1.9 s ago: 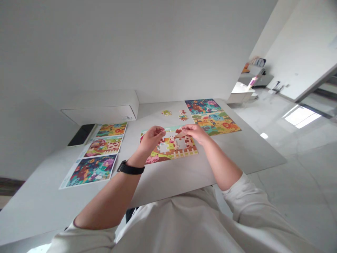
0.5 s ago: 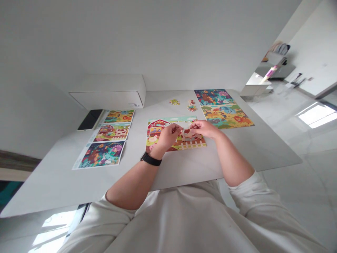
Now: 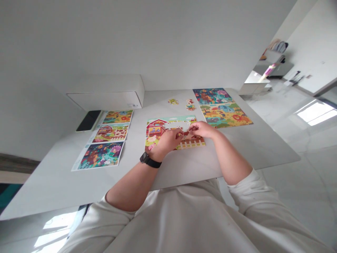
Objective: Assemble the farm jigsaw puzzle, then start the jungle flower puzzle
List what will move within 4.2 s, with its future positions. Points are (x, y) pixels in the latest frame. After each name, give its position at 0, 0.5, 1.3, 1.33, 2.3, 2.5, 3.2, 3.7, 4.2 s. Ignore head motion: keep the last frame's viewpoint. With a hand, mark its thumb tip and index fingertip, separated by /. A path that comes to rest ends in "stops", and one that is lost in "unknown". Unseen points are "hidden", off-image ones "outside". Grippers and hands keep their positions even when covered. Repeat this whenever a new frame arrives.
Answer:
left hand: (182, 136)/(183, 135) (181, 139)/(182, 134) (181, 141)/(185, 137) (181, 141)/(185, 137) (184, 142)/(186, 138) (184, 142)/(187, 140) (183, 141)/(184, 143) (163, 104)/(163, 107) (147, 82)/(146, 95)
right hand: (188, 135)/(188, 132) (190, 135)/(189, 133) (191, 135)/(189, 134) (191, 135)/(189, 134) (193, 135)/(193, 134) (192, 136)/(193, 134) (193, 134)/(194, 133) (196, 123)/(195, 121) (199, 120)/(197, 116)

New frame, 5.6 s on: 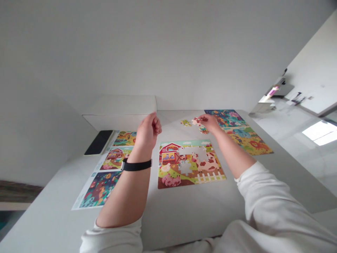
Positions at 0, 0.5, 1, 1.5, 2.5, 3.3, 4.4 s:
pink cow puzzle piece with brown spots (upper body): (196, 122) (206, 145) (205, 150) (204, 152) (203, 154) (200, 157) (203, 158)
left hand: (158, 110)/(153, 123) (198, 140)/(194, 139) (198, 152)/(195, 154) (199, 149)/(194, 155) (195, 152)/(194, 156) (194, 158)/(195, 155) (194, 159)/(196, 158)
right hand: (200, 121)/(197, 119) (209, 142)/(207, 138) (207, 148)/(206, 144) (207, 148)/(206, 144) (205, 152)/(205, 148) (204, 153)/(203, 152) (206, 155)/(204, 152)

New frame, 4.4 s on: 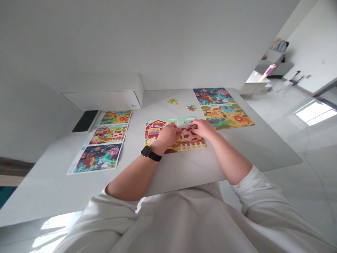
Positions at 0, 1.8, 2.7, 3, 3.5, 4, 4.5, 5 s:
farmer puzzle piece with teal clothes: (192, 108) (192, 108) (190, 107) (190, 108) (175, 100) (171, 101) (169, 110) (168, 129)
left hand: (178, 133)/(181, 133) (181, 137)/(187, 136) (170, 108)/(172, 109) (171, 109)/(173, 109) (168, 100)/(167, 100) (169, 106)/(168, 104) (165, 112)/(166, 113) (163, 128)/(164, 129)
right hand: (191, 131)/(189, 128) (193, 130)/(193, 129) (192, 111)/(192, 107) (193, 111)/(193, 107) (178, 101)/(181, 99) (173, 102)/(177, 100) (170, 111)/(173, 110) (172, 130)/(173, 128)

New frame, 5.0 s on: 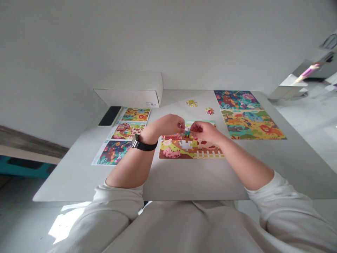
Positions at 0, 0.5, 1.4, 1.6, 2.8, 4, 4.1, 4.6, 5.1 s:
farmer puzzle piece with teal clothes: (187, 134) (187, 141) stops
red barn roof puzzle piece: (210, 111) (210, 111) (210, 111) (210, 111) (210, 111) (209, 112) (209, 112) (196, 111) (193, 114)
left hand: (182, 131)/(182, 132) (180, 138)/(179, 140) (180, 140)/(180, 142) (180, 141)/(180, 141) (186, 137)/(180, 138) (185, 83)/(186, 96) (188, 86)/(188, 97) (190, 105)/(187, 104) (187, 112)/(186, 112)
right hand: (190, 134)/(191, 132) (191, 142)/(191, 139) (190, 142)/(189, 140) stops

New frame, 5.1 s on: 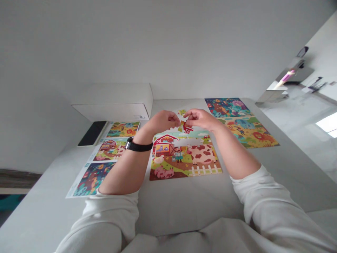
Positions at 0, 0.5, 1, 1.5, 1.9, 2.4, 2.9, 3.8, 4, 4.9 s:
red barn roof puzzle piece: (186, 126) (183, 126) (181, 131) (185, 122) (180, 130) (178, 136) (177, 140) stops
left hand: (178, 125)/(178, 126) (175, 124)/(175, 124) (179, 123)/(180, 124) (179, 120)/(178, 120) (176, 126)/(178, 127) (174, 131)/(178, 133) (173, 139)/(176, 139) (172, 143)/(172, 135) (172, 143)/(171, 134) (175, 139)/(170, 135)
right hand: (185, 125)/(184, 119) (183, 125)/(185, 122) (181, 133)/(181, 129) (180, 123)/(182, 120) (181, 129)/(182, 127) (182, 134)/(182, 132) (181, 140)/(181, 139) (182, 142)/(181, 140) (182, 141)/(181, 140) (182, 140)/(185, 138)

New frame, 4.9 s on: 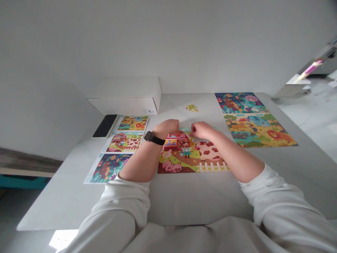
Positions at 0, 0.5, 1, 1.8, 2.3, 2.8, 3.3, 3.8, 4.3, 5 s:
yellow-green puzzle piece: (193, 108) (193, 108) (193, 108) (191, 108) (189, 114) (200, 119) (197, 123) (198, 123) (204, 130) (205, 136)
left hand: (183, 134)/(178, 130) (183, 141)/(180, 129) unknown
right hand: (190, 136)/(192, 133) (189, 142)/(191, 137) (198, 122)/(199, 122) (191, 110)/(191, 105) (190, 117)/(189, 112) (202, 116)/(203, 115) (200, 122)/(200, 119) (202, 121)/(203, 123) (204, 130)/(205, 127) (206, 135)/(207, 133)

